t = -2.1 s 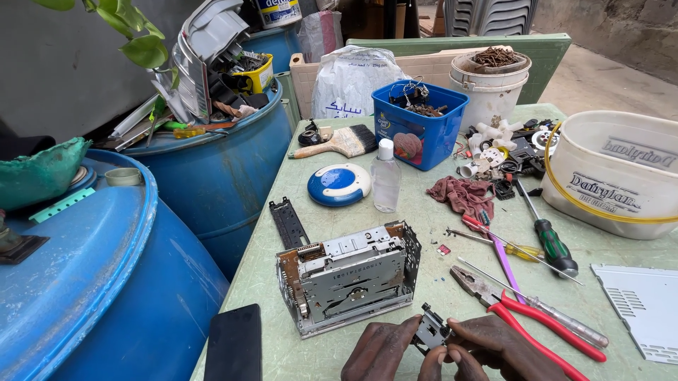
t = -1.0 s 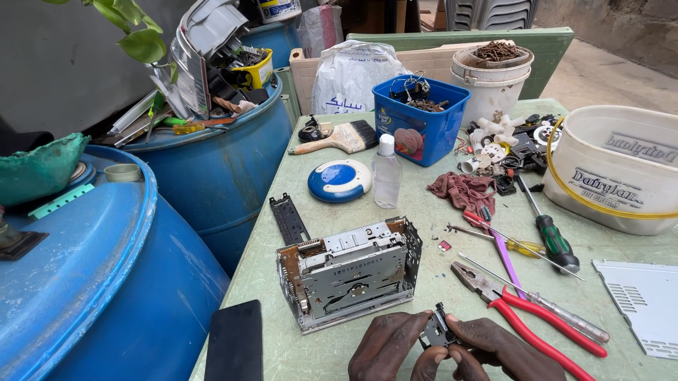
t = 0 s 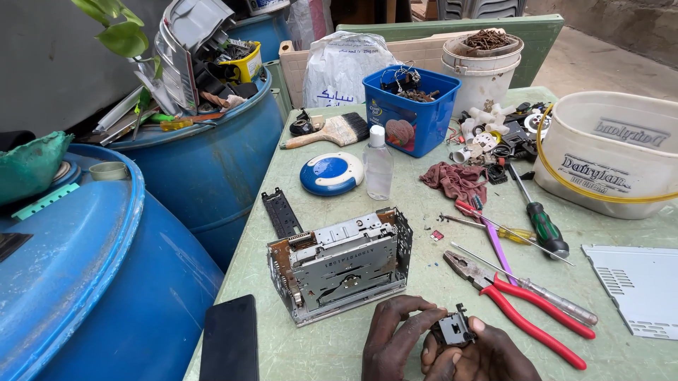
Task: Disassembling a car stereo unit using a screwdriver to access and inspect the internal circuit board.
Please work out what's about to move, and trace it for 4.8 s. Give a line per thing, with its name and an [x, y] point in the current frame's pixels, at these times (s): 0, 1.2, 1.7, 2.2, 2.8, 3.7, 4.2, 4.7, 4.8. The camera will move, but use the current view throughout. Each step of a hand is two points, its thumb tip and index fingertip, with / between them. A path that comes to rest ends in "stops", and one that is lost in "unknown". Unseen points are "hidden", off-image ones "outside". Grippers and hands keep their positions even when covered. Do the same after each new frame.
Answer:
small black and metal component: [454, 328] [452, 320] [455, 286] [407, 191] [397, 207] stops
car stereo chassis with circuit board: [340, 267] [340, 267] [339, 258] [353, 269] [360, 270] hidden hidden [327, 300] [326, 285]
silver CD mechanism: [347, 275] [347, 275] [344, 264] [351, 260] [357, 258] hidden hidden [323, 285] [323, 271]
large maroon rag with straps: hidden outside outside outside outside outside outside [416, 103] [487, 90]
left hand: [454, 343]/[445, 312] [311, 285]/[236, 255] [308, 247]/[291, 233] [293, 234]/[292, 240] [294, 238]/[308, 242] unknown
right hand: [474, 321]/[436, 327] [468, 312]/[425, 308] [456, 294]/[434, 275] [403, 208]/[404, 186] [446, 187]/[453, 164] outside outside unknown

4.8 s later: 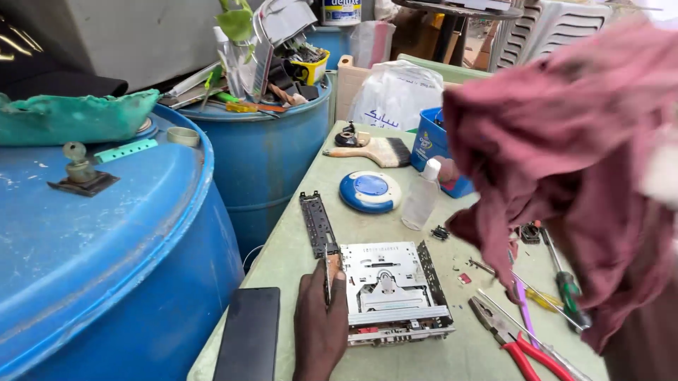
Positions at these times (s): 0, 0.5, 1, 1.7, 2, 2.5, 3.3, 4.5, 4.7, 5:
car stereo chassis with circuit board: [387, 294] [395, 314] [398, 313] [385, 317] [400, 315] [404, 316] [399, 312] [392, 333] [382, 324] [388, 320]
silver CD mechanism: [385, 282] [395, 299] [400, 298] [381, 299] [399, 302] [403, 303] [402, 301] [378, 317] [380, 306] [388, 305]
large maroon rag with straps: [561, 159] [429, 290] [437, 288] [408, 296] [434, 295] [460, 296] [438, 329] [387, 274] [396, 281] [408, 272]
left hand: [338, 276]/[328, 262] [355, 289]/[348, 273] [354, 290]/[347, 275] [355, 292]/[351, 277] [353, 294]/[349, 278] [353, 295]/[352, 278] [352, 292]/[350, 279] [347, 294]/[344, 281] stops
right hand: [533, 163]/[547, 149] [433, 299]/[432, 299] [443, 296]/[435, 277] [407, 311]/[405, 304] [455, 311]/[424, 294] [461, 312]/[452, 292] [417, 332]/[432, 335] [386, 297]/[372, 286] [395, 285]/[392, 277] [412, 282]/[406, 270]

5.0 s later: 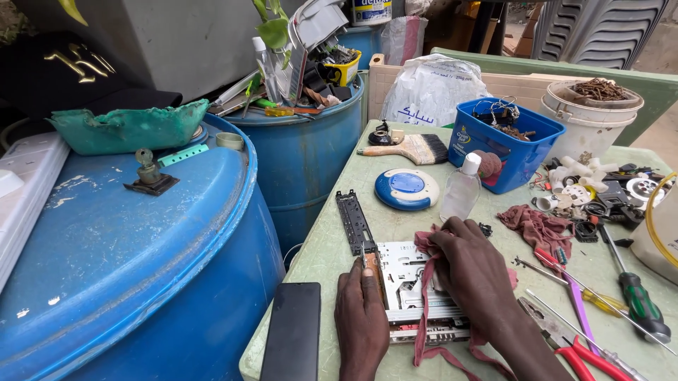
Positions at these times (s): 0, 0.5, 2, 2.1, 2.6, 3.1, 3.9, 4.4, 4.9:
car stereo chassis with circuit board: [409, 296] [424, 290] [422, 281] [420, 279] [420, 279] [429, 280] [434, 286] [439, 288] [439, 296]
silver CD mechanism: [409, 282] [424, 277] [422, 270] [419, 268] [418, 268] [423, 271] [416, 274] [436, 276] [440, 282]
large maroon rag with straps: [430, 250] [491, 278] [583, 300] [572, 315] [576, 320] [606, 307] stops
left hand: [365, 269]/[362, 259] [365, 268]/[363, 257] [363, 259]/[352, 238] [359, 258]/[349, 239] [357, 259]/[349, 241] [361, 259]/[360, 246] [366, 265]/[361, 262] [377, 262]/[374, 246] [377, 264]/[375, 241]
right hand: [434, 258]/[428, 246] [497, 285]/[475, 261] [625, 289]/[619, 247] [619, 300]/[598, 265] [582, 303]/[577, 266] [512, 319]/[493, 288] [511, 332]/[495, 295] [518, 320]/[495, 291] [491, 335]/[476, 247]

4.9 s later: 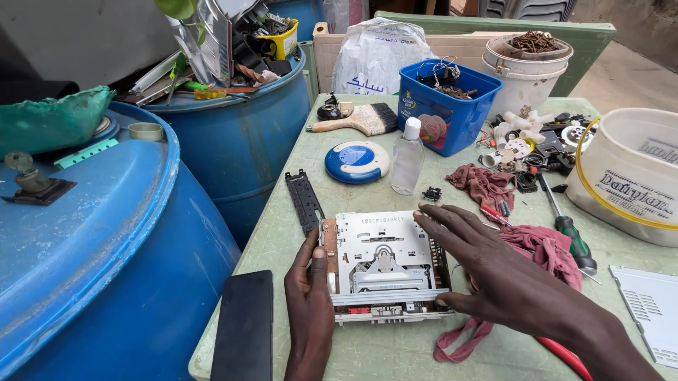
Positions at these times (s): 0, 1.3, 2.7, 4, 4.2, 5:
car stereo chassis with circuit board: [383, 271] [386, 273] [385, 277] [389, 270] [388, 268] [397, 270]
left hand: [319, 248]/[318, 224] [323, 251]/[323, 230] [326, 254]/[323, 235] [324, 255]/[326, 235] [326, 257]/[326, 235] [403, 289]/[388, 222]
right hand: [435, 302]/[414, 217] [428, 312]/[398, 213] [386, 296]/[358, 214] [406, 271]/[385, 216] [450, 267]/[440, 223] [450, 316]/[446, 275]

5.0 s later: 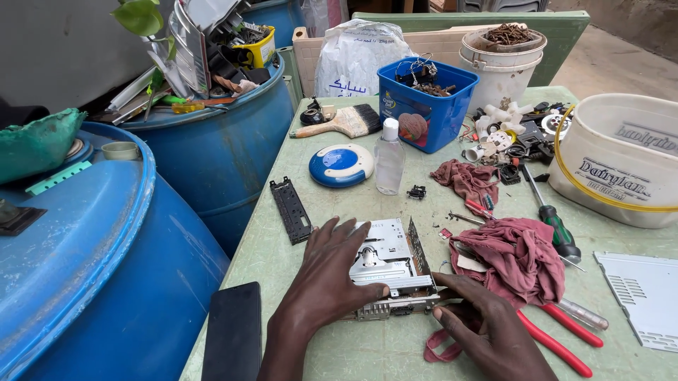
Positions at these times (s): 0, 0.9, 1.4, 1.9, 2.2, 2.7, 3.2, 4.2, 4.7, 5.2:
car stereo chassis with circuit board: [379, 271] [381, 268] [379, 269] [375, 265] [382, 261] [381, 261] [386, 255] [363, 259] [364, 257] [369, 255]
silver CD mechanism: [373, 256] [371, 254] [363, 264] [354, 265] [343, 266] [346, 264] [349, 250] [349, 249] [355, 246] [366, 246]
left hand: [385, 291]/[367, 224] [389, 305]/[389, 218] [387, 315]/[378, 230] [380, 314]/[362, 231] [374, 311]/[341, 224] [386, 318]/[374, 246] [425, 303]/[414, 298] [413, 322]/[415, 296] [423, 311]/[420, 287] [418, 308]/[424, 277]
right hand: [433, 313]/[428, 272] [435, 312]/[433, 277] [432, 321]/[430, 270] [427, 325]/[429, 272] [412, 339]/[430, 274] [415, 334]/[429, 277] [419, 333]/[427, 276] [427, 324]/[434, 270] [430, 316]/[434, 266] [435, 305]/[442, 262]

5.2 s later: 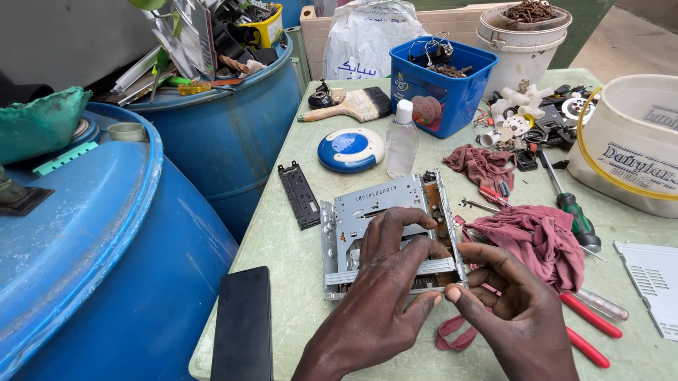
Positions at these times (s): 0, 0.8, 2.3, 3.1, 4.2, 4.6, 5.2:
car stereo chassis with circuit board: [390, 239] [404, 254] [396, 290] [396, 290] [386, 276] [361, 296] [400, 316]
silver CD mechanism: [379, 231] [393, 231] [429, 218] [439, 197] [416, 221] [384, 226] [384, 247]
left hand: [435, 295]/[442, 263] [421, 265]/[442, 243] [436, 202]/[448, 173] [352, 258]/[339, 204] [353, 262]/[330, 225] [354, 293]/[293, 252] [396, 325]/[351, 307]
right hand: [449, 292]/[458, 249] [465, 293]/[465, 264] [434, 224]/[438, 221] [494, 192]/[465, 180] [471, 218]/[437, 210] [427, 215]/[396, 215] [424, 208]/[408, 221]

